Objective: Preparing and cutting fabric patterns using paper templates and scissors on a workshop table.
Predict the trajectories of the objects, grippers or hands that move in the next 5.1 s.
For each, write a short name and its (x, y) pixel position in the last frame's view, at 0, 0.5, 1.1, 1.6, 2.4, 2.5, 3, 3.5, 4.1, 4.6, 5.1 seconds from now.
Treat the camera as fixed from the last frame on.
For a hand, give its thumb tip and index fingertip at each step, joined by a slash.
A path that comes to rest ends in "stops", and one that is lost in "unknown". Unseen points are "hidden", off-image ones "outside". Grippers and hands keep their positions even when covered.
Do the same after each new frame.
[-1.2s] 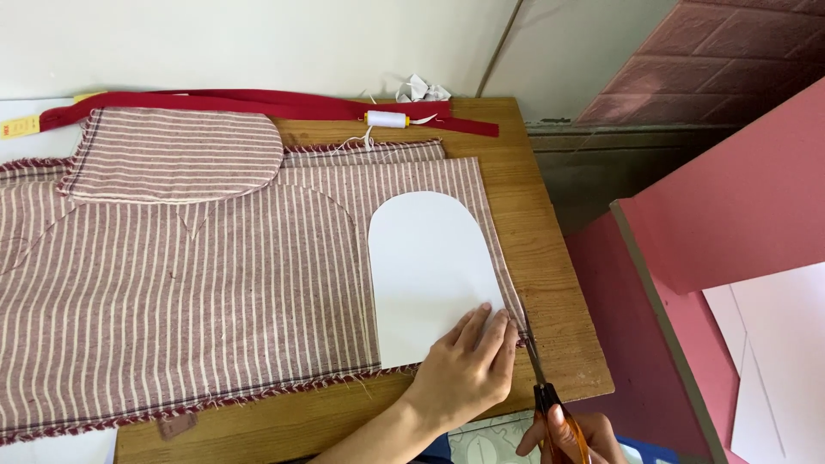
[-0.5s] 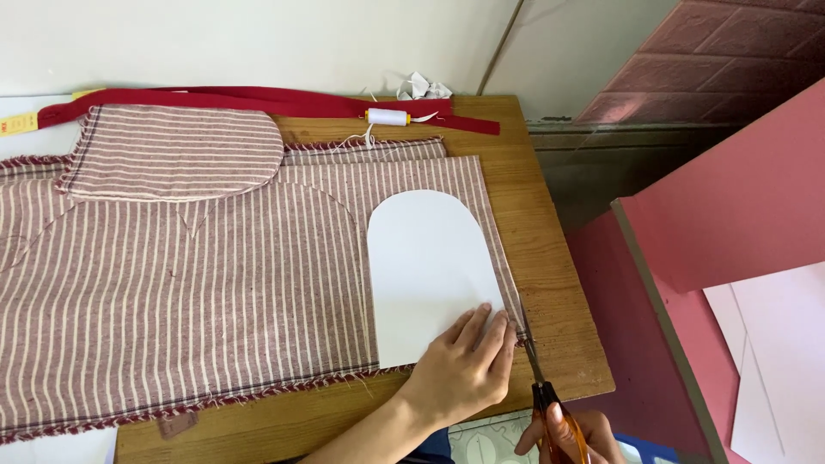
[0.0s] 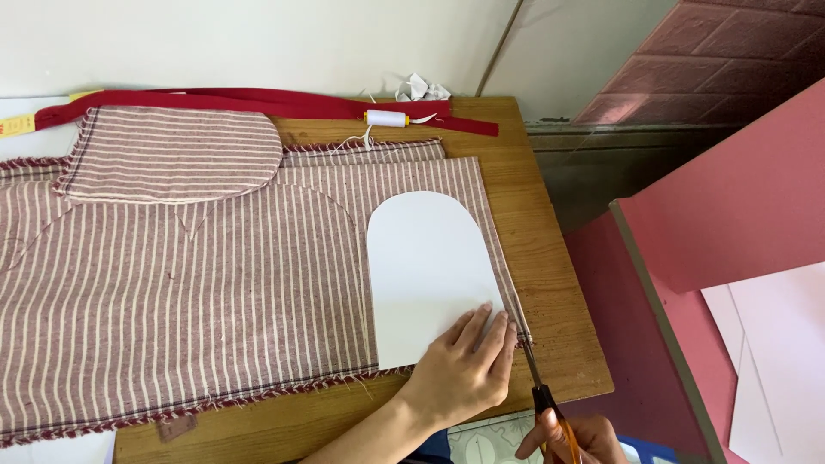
orange-handled scissors: (541, 393) (544, 393) (535, 358) (533, 358) (532, 353) (530, 342) (531, 335) (530, 331) (530, 325) (527, 318) (527, 309)
left hand: (508, 347)/(513, 327) (508, 347)/(514, 328) (509, 348)/(515, 331) (511, 346)/(516, 331) (512, 346)/(517, 330) (512, 348)/(516, 331) (529, 359)/(516, 327) (522, 354)/(515, 328) (510, 346)/(514, 330) stops
right hand: (542, 408)/(519, 456) (555, 402)/outside (545, 368)/(511, 422) (540, 364)/(505, 416) (538, 363)/(506, 412) (536, 355)/(509, 407) (533, 347)/(532, 416) (530, 343)/(500, 390) (530, 335)/(533, 400) (527, 332)/(546, 400) (528, 321)/(550, 395)

